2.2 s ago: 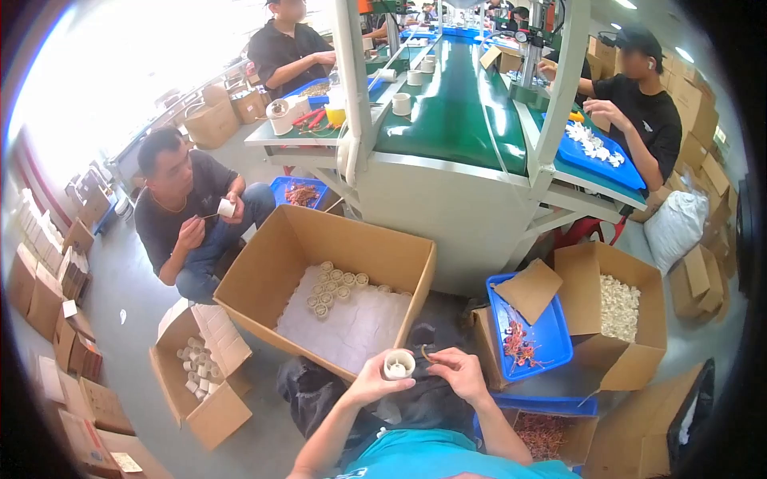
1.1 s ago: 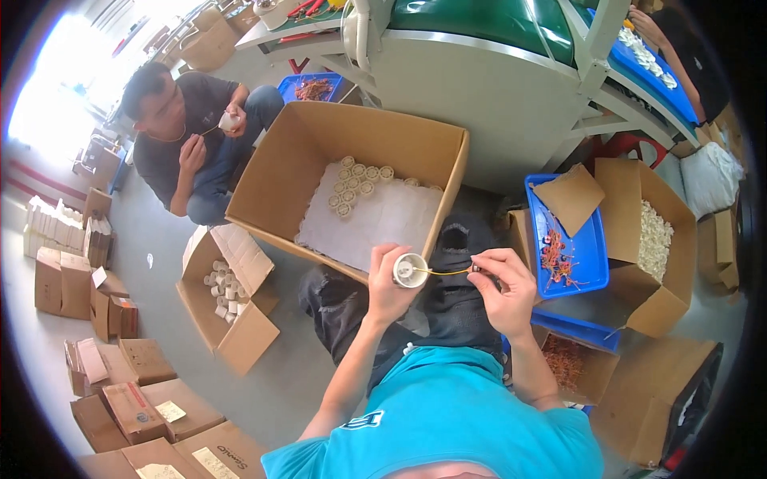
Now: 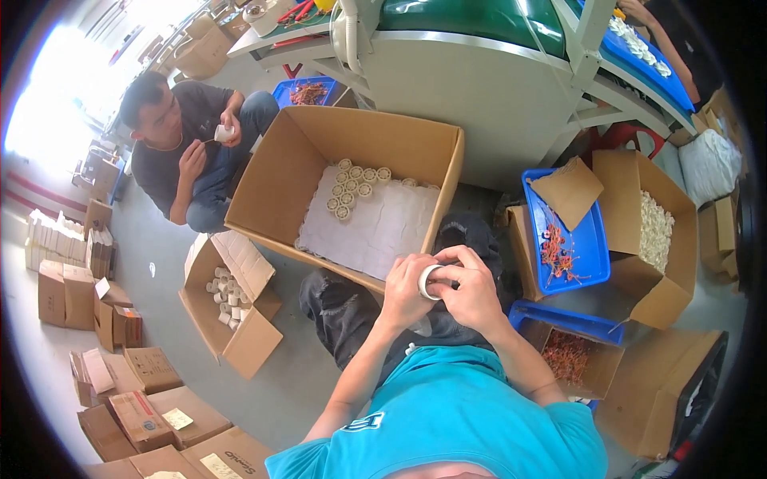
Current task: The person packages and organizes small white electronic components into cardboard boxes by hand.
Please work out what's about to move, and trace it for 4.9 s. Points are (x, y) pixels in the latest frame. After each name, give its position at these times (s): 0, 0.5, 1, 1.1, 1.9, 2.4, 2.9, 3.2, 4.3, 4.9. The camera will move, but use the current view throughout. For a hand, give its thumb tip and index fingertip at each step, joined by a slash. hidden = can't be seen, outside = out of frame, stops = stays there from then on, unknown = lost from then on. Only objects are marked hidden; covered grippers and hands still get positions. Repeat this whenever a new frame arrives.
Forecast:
white cylindrical plastic socket: (431, 281) (430, 283) (435, 284) (438, 283) outside outside outside outside outside hidden
white cylindrical plastic socket: (343, 213) (343, 213) (343, 213) (343, 213) (343, 213) hidden hidden hidden (407, 301) (400, 276)
small component with orange wires: hidden hidden hidden hidden hidden (572, 266) (575, 258) (607, 258) (447, 280) (455, 266)
left hand: (441, 282)/(434, 262) (446, 282)/(435, 263) (450, 287)/(442, 269) (453, 287)/(445, 267) outside (397, 77)/(385, 67) (343, 226)/(329, 216) (357, 225)/(344, 215) (426, 329)/(424, 300) (425, 293)/(401, 254)
right hand: (433, 288)/(430, 276) (436, 286)/(433, 277) (438, 286)/(435, 279) (441, 285)/(438, 277) (566, 268)/(573, 256) (562, 276)/(567, 267) (568, 268)/(573, 259) (604, 260)/(608, 251) (460, 273)/(459, 260) (476, 269)/(480, 254)

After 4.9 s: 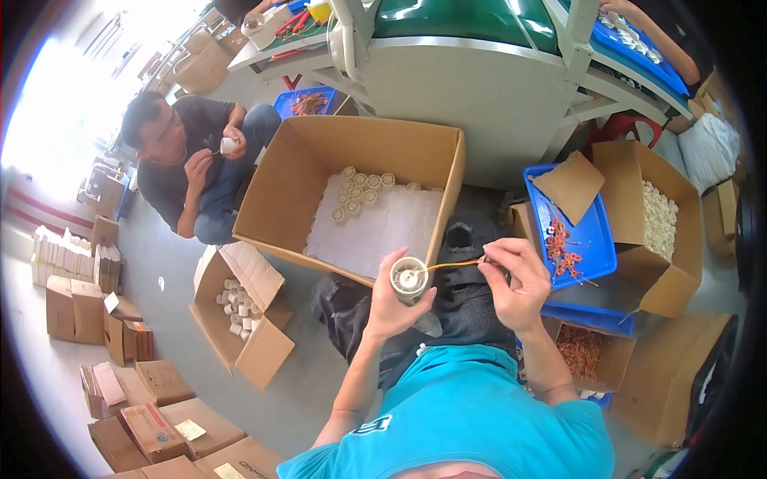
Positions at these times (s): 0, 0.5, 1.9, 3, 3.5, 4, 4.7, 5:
white cylindrical plastic socket: (409, 277) (418, 278) (443, 290) (448, 280) (439, 137) (422, 59) outside outside
left hand: (434, 292)/(409, 255) (440, 271)/(416, 256) (454, 292)/(442, 271) (461, 281)/(452, 260) (458, 159)/(439, 119) (423, 2)/outside (346, 225)/(340, 209) (346, 230)/(338, 219)
right hand: (482, 265)/(485, 251) (463, 278)/(466, 264) (447, 293)/(443, 282) (451, 280)/(448, 272) (526, 249)/(529, 233) (571, 268)/(578, 256) (591, 275)/(593, 267) (584, 264)/(593, 257)

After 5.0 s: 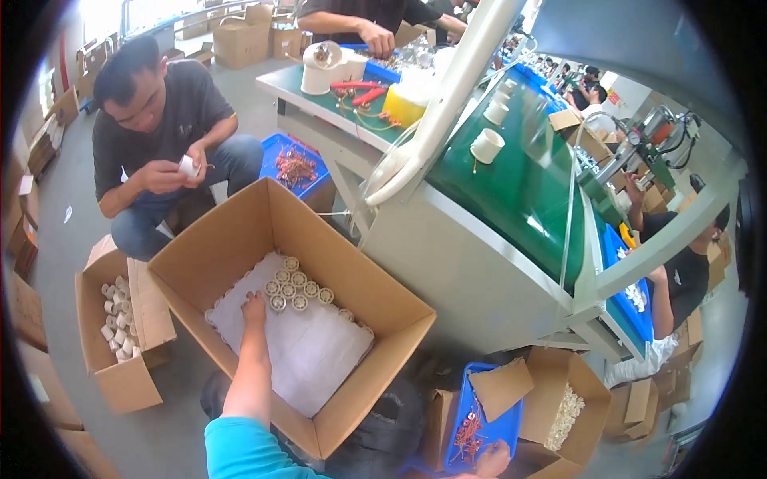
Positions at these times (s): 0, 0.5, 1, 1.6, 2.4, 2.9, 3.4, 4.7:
white cylindrical plastic socket: hidden (270, 270) outside outside (329, 460) (342, 465) (348, 471) (351, 475)
small component with orange wires: hidden (532, 448) (382, 443) (368, 459) outside (349, 471) hidden hidden
left hand: (259, 311)/(256, 295) (263, 279)/(261, 254) outside/(365, 460) outside/(337, 466) (337, 448)/(331, 434) (347, 461)/(348, 446) (354, 467)/(359, 455) (355, 463)/(359, 454)
right hand: (484, 451)/(493, 445) (535, 444)/(541, 438) (403, 452)/(395, 440) (383, 467)/(384, 461) outside (358, 478)/(360, 476) outside/(350, 476) (354, 472)/(354, 466)

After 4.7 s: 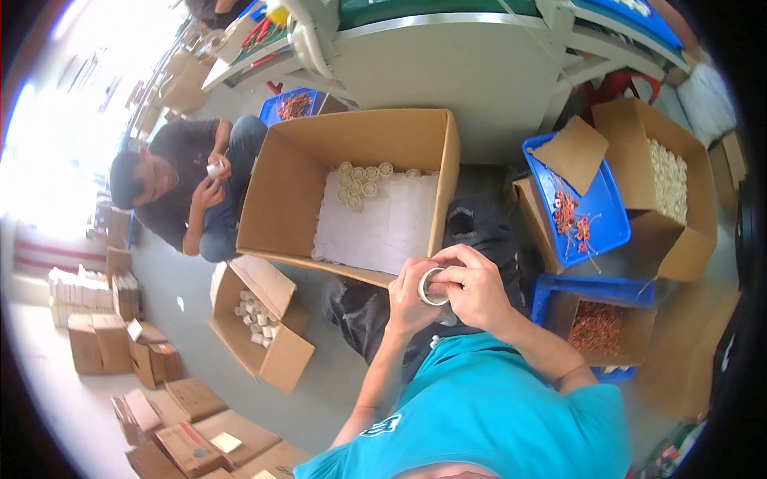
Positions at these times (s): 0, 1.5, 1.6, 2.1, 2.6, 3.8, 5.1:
white cylindrical plastic socket: (433, 286) (414, 281) (415, 280) (418, 280) (417, 280) hidden outside
white cylindrical plastic socket: (356, 202) (356, 202) (356, 202) (356, 202) (356, 202) hidden (338, 195)
left hand: (447, 281)/(434, 263) (434, 276)/(424, 260) (433, 276)/(424, 259) (436, 272)/(425, 259) (439, 268)/(421, 257) (387, 52)/(360, 43) (347, 201)/(333, 191)
right hand: (438, 284)/(434, 277) (428, 283)/(419, 279) (427, 283)/(418, 277) (426, 281)/(420, 275) (426, 279)/(423, 275) (588, 246)/(590, 233) (632, 209)/(637, 197)

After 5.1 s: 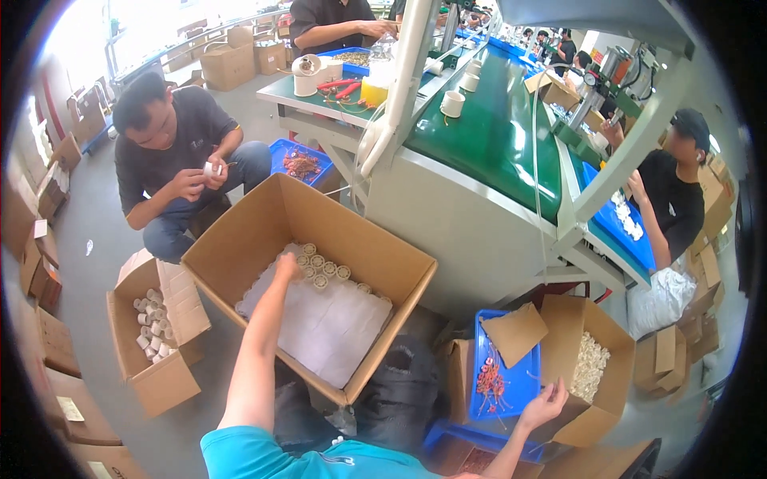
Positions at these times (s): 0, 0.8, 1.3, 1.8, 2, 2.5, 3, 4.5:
white cylindrical plastic socket: (295, 266) (359, 409) (343, 398) (344, 396) (345, 397) (361, 399) (357, 407) (379, 394)
small component with orange wires: (552, 389) (394, 397) (399, 398) (388, 410) (386, 408) hidden hidden hidden
left hand: (300, 277)/(293, 260) (375, 417)/(373, 398) (358, 423)/(359, 390) (368, 396)/(352, 381) (367, 396)/(353, 382) (372, 403)/(370, 386) (375, 411)/(375, 395) (398, 401)/(408, 378)
right hand: (551, 387)/(559, 379) (404, 408)/(399, 397) (419, 399)/(421, 391) (399, 415)/(407, 407) (397, 413)/(404, 404) (374, 413)/(377, 402) (367, 419)/(367, 408) (397, 401)/(400, 388)

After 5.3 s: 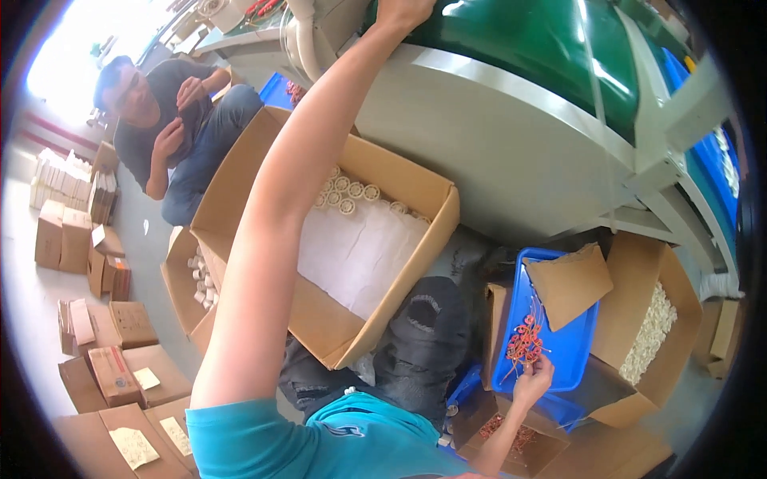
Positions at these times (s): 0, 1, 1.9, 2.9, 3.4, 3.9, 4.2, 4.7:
white cylindrical plastic socket: hidden hidden (344, 370) (342, 367) (343, 372) (357, 376) (357, 379) (359, 383)
small component with orange wires: hidden (586, 375) (383, 364) (355, 401) (346, 399) hidden hidden hidden
left hand: (445, 1)/outside (356, 219)/(352, 213) (355, 394)/(335, 367) (353, 387)/(333, 365) (353, 392)/(338, 373) (363, 392)/(354, 380) (363, 393)/(356, 383) (367, 402)/(361, 392)
right hand: (527, 367)/(540, 355) (588, 368)/(597, 361) (398, 376)/(394, 358) (380, 401)/(380, 400) (361, 400)/(357, 398) (346, 404)/(341, 394) (348, 404)/(344, 393) (354, 405)/(345, 397)

